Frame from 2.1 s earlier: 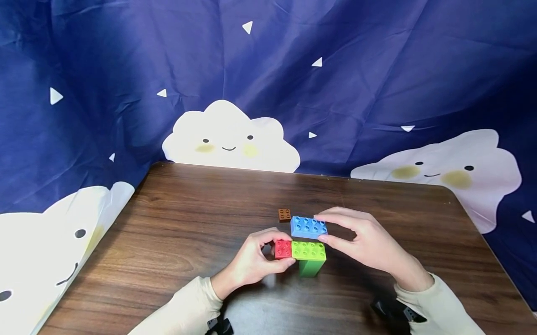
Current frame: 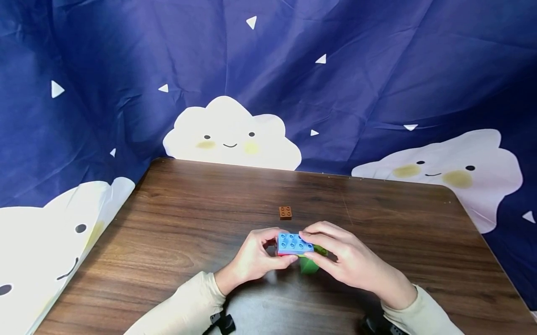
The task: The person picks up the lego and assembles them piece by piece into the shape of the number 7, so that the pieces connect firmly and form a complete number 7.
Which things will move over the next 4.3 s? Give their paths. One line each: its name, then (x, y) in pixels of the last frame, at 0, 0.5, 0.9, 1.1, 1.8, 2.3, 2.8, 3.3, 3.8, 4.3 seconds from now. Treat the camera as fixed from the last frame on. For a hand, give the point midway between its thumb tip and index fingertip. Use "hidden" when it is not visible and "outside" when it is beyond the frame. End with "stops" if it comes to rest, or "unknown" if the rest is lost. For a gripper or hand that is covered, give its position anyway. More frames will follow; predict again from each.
left hand: (301, 250) (300, 248) (300, 250) (300, 250) (301, 250) (301, 249) (298, 248) (294, 241) (294, 240) (295, 236)

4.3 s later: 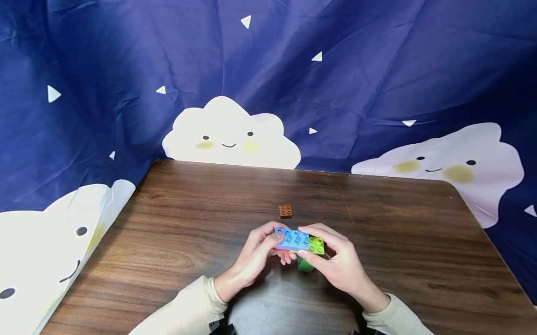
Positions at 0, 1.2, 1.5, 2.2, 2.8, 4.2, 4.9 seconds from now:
small orange-brown lego brick: (285, 211) (285, 211) (285, 211) (285, 211) (286, 211) (326, 220) (318, 233)
left hand: (294, 234) (294, 233) (294, 231) (300, 243) (302, 243) (303, 237) (304, 235)
right hand: (305, 242) (308, 242) (307, 239) (315, 211) (291, 211) (334, 222) (324, 234)

